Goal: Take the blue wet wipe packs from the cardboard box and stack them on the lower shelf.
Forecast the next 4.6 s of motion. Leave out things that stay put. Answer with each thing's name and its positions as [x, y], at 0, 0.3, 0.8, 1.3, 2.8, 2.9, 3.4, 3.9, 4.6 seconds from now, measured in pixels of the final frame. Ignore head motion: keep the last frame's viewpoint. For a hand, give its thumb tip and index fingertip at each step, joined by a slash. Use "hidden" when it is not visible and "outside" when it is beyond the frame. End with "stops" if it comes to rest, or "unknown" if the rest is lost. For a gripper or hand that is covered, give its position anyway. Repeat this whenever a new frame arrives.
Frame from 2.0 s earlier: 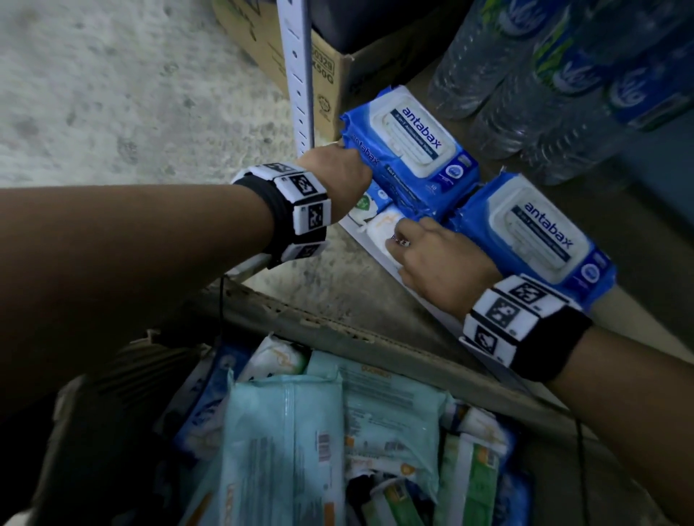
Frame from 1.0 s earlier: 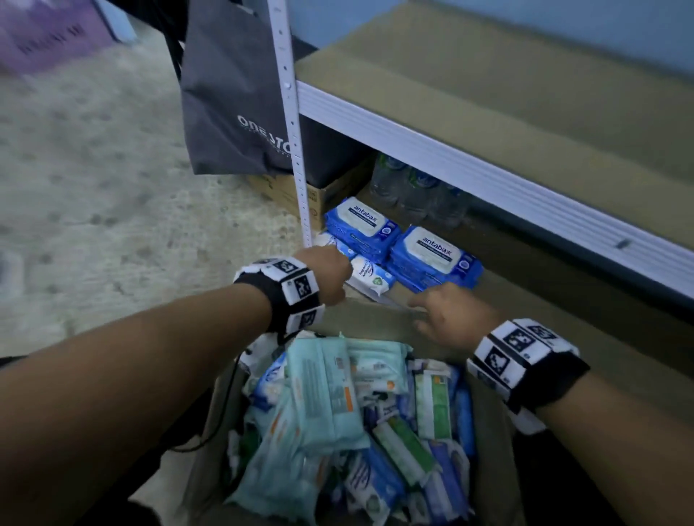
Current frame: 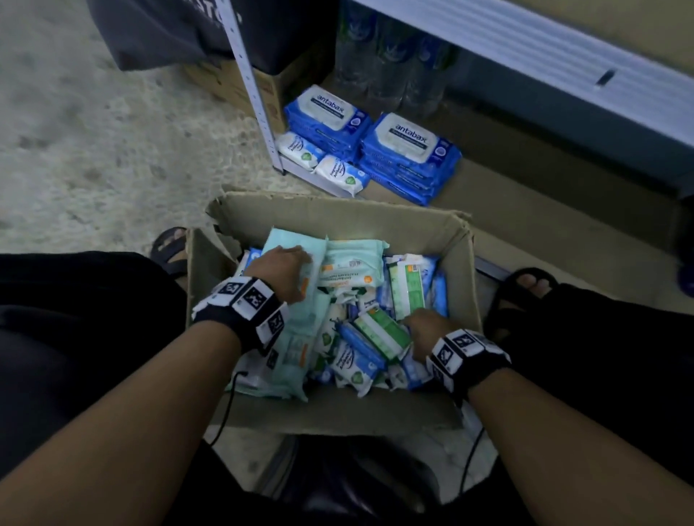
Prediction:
small blue and white wipe pack: [361, 343] [361, 343] [369, 356] [383, 333] [334, 278] [334, 277] [338, 281] [339, 284] [341, 241]
small blue and white wipe pack: [412, 371] [412, 371] [403, 373] [420, 327] [414, 289] [412, 292] [412, 305] [415, 298] [419, 253]
left hand: [302, 289]/[308, 254] [343, 301]/[365, 290] [348, 341]/[355, 328] [358, 327]/[365, 312] [343, 302]/[313, 271] [344, 302]/[314, 271] [349, 305]/[323, 280] [351, 309]/[324, 279] [339, 271]/[321, 236]
right hand: [412, 351]/[405, 339] [416, 345]/[407, 325] [416, 348]/[421, 341] [427, 330]/[420, 312] [407, 315]/[427, 280] [414, 291]/[428, 279] [410, 315]/[420, 282] [418, 300]/[450, 269] [424, 255]/[447, 261]

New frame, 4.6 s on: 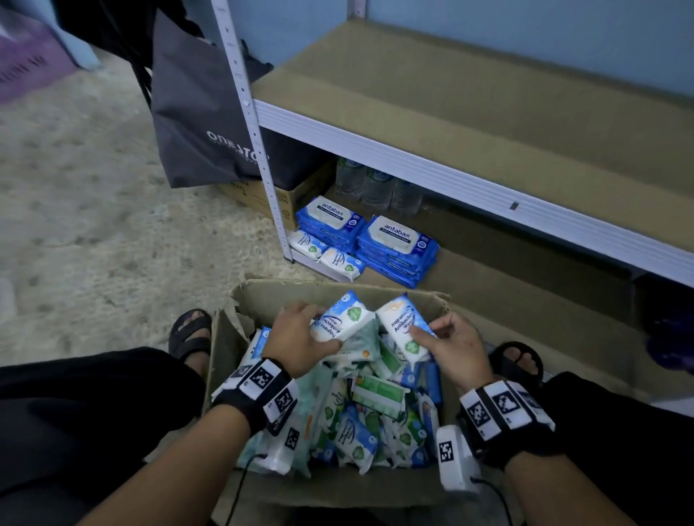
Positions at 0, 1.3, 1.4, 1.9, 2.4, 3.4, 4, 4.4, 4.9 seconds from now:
small blue and white wipe pack: [342, 319] hidden hidden hidden [305, 242] stops
small blue and white wipe pack: [406, 328] [372, 274] [370, 275] [369, 277] [367, 277] [374, 278] stops
small blue and white wipe pack: [356, 438] [356, 438] [356, 438] [356, 438] [356, 438] [356, 438] [356, 438] [350, 436] [375, 400]
light green wet wipe pack: [291, 344] [291, 344] [291, 344] [291, 344] [291, 344] [291, 344] [296, 349] [299, 349] [310, 356]
left hand: [340, 344]/[325, 315] [308, 228]/[319, 224] [307, 229]/[318, 226] [305, 252]/[317, 232] [308, 252]/[318, 230] [309, 288]/[310, 271] [314, 375]/[284, 348] [311, 375]/[283, 340] [318, 389]/[283, 335]
right hand: [409, 329]/[429, 334] [375, 280]/[370, 269] [377, 278]/[373, 272] [375, 293]/[374, 274] [371, 292]/[372, 273] [387, 305]/[389, 293] [401, 410]/[405, 404] [358, 453]/[350, 423] [402, 417]/[405, 421]

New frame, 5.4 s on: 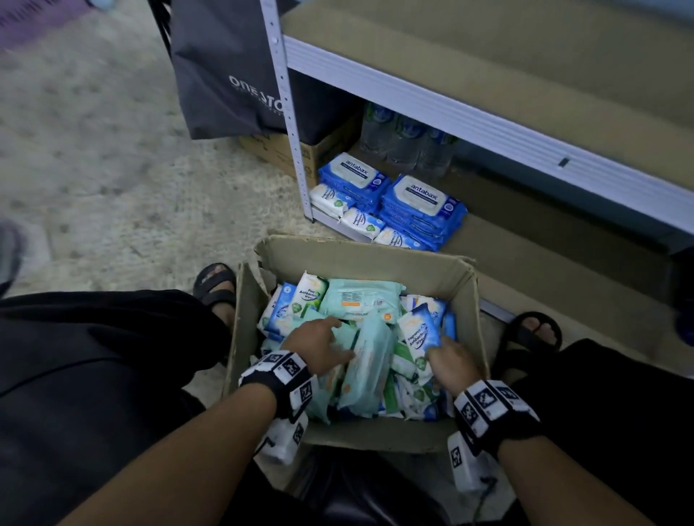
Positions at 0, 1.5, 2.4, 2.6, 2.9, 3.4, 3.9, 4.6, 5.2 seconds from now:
small blue and white wipe pack: [280, 309] [303, 285] [338, 288] [337, 241] [360, 205] [362, 218] [365, 223] [366, 217] [363, 215]
small blue and white wipe pack: [420, 337] [392, 348] [411, 301] [417, 249] [420, 208] [397, 224] [391, 239] [397, 239] [401, 237]
left hand: [352, 350]/[337, 321] [288, 295]/[286, 283] [342, 306]/[326, 269] [335, 256]/[331, 220] [350, 212]/[358, 180] [348, 216]/[362, 199] [353, 220]/[365, 205] [353, 209]/[364, 198] [315, 233]/[319, 210]
right hand: [434, 360]/[432, 356] [397, 353]/[404, 346] [403, 319]/[419, 305] [411, 268]/[430, 250] [414, 223]/[439, 208] [393, 230]/[402, 207] [391, 247]/[392, 228] [396, 233]/[391, 225] [429, 268]/[427, 254]

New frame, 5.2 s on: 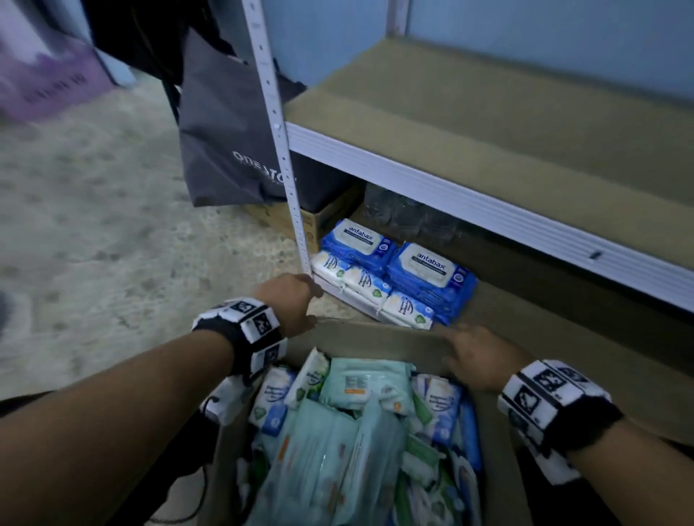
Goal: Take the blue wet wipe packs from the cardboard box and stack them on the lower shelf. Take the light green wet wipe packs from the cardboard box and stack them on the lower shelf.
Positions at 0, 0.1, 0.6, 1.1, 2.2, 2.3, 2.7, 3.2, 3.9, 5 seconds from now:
open cardboard box: [363, 434] [363, 434] [371, 431] [367, 434] [451, 480] [472, 486] [524, 517] [527, 521] outside outside
light green wet wipe pack: [372, 461] [372, 461] [372, 461] [372, 461] [372, 461] [372, 461] [372, 461] [372, 461] [372, 461] outside
light green wet wipe pack: [307, 464] [307, 464] [307, 464] [307, 464] [307, 464] [307, 464] [307, 464] [307, 464] [307, 464] [440, 494]
left hand: [316, 317]/[321, 290] [309, 330]/[311, 298] [271, 413]/[246, 366] [258, 410]/[243, 397] [357, 410]/[353, 415] [380, 410]/[380, 408] [436, 414]/[437, 403] [443, 420]/[443, 400] [422, 438]/[423, 416] [474, 514]/[463, 463]
right hand: [444, 357]/[440, 338] [449, 369]/[446, 343] [475, 454]/[497, 423] [500, 448]/[503, 434] outside outside outside outside outside outside

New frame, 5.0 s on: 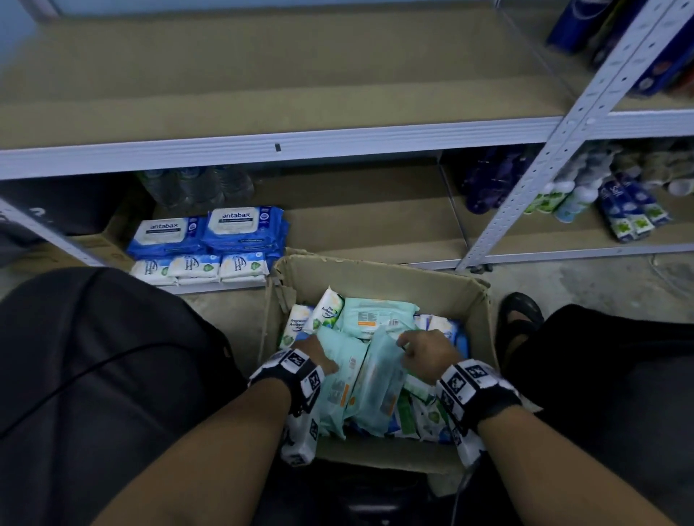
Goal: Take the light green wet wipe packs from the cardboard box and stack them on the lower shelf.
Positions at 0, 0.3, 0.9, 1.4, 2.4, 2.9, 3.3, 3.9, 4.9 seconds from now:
light green wet wipe pack: [378, 382] [378, 383] [379, 385] [383, 398] [417, 379] [408, 383] [404, 381] [412, 385] [411, 383]
light green wet wipe pack: [337, 374] [340, 374] [343, 376] [345, 362] [347, 376] [350, 375] [355, 349] [335, 357] [349, 364]
left hand: [337, 364]/[322, 341] [341, 359]/[313, 338] [330, 359]/[313, 348] [350, 345]/[324, 327] [324, 380]/[336, 348] [340, 410]/[335, 350] [354, 370]/[345, 313] [345, 337]/[315, 338] [327, 399]/[340, 336]
right hand: [405, 356]/[397, 343] [377, 375]/[372, 349] [384, 372]/[370, 352] [397, 382]/[387, 356] [445, 386]/[435, 361] [428, 398]/[416, 346] [427, 385]/[424, 350] [440, 401]/[437, 351] [420, 409]/[426, 361]

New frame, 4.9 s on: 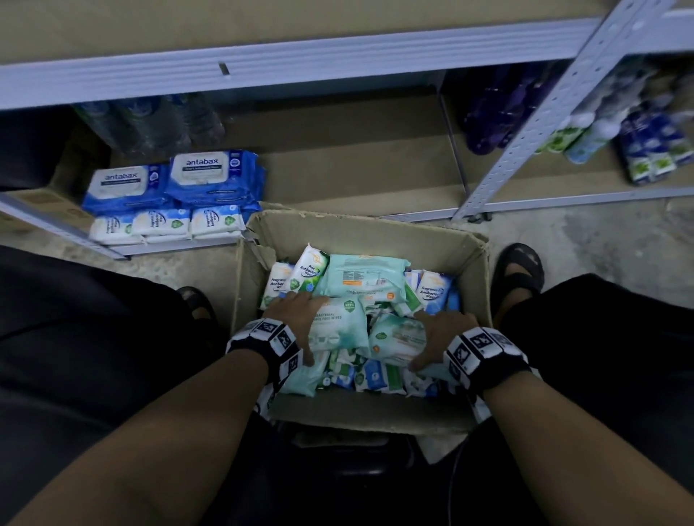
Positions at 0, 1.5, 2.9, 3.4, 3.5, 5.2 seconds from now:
light green wet wipe pack: [399, 339] [394, 316] [397, 304] [421, 196] [420, 184] [422, 169]
light green wet wipe pack: [335, 323] [329, 315] [334, 291] [346, 196] [350, 182] [357, 172]
left hand: [310, 362]/[324, 296] [313, 351]/[308, 290] [319, 329]/[316, 262] [327, 231]/[328, 166] [331, 219]/[331, 157] [346, 196]/[352, 174]
right hand: [406, 371]/[414, 320] [413, 318]/[405, 281] [406, 329]/[426, 277] [429, 220]/[452, 165] [426, 210]/[451, 158] [412, 194]/[416, 180]

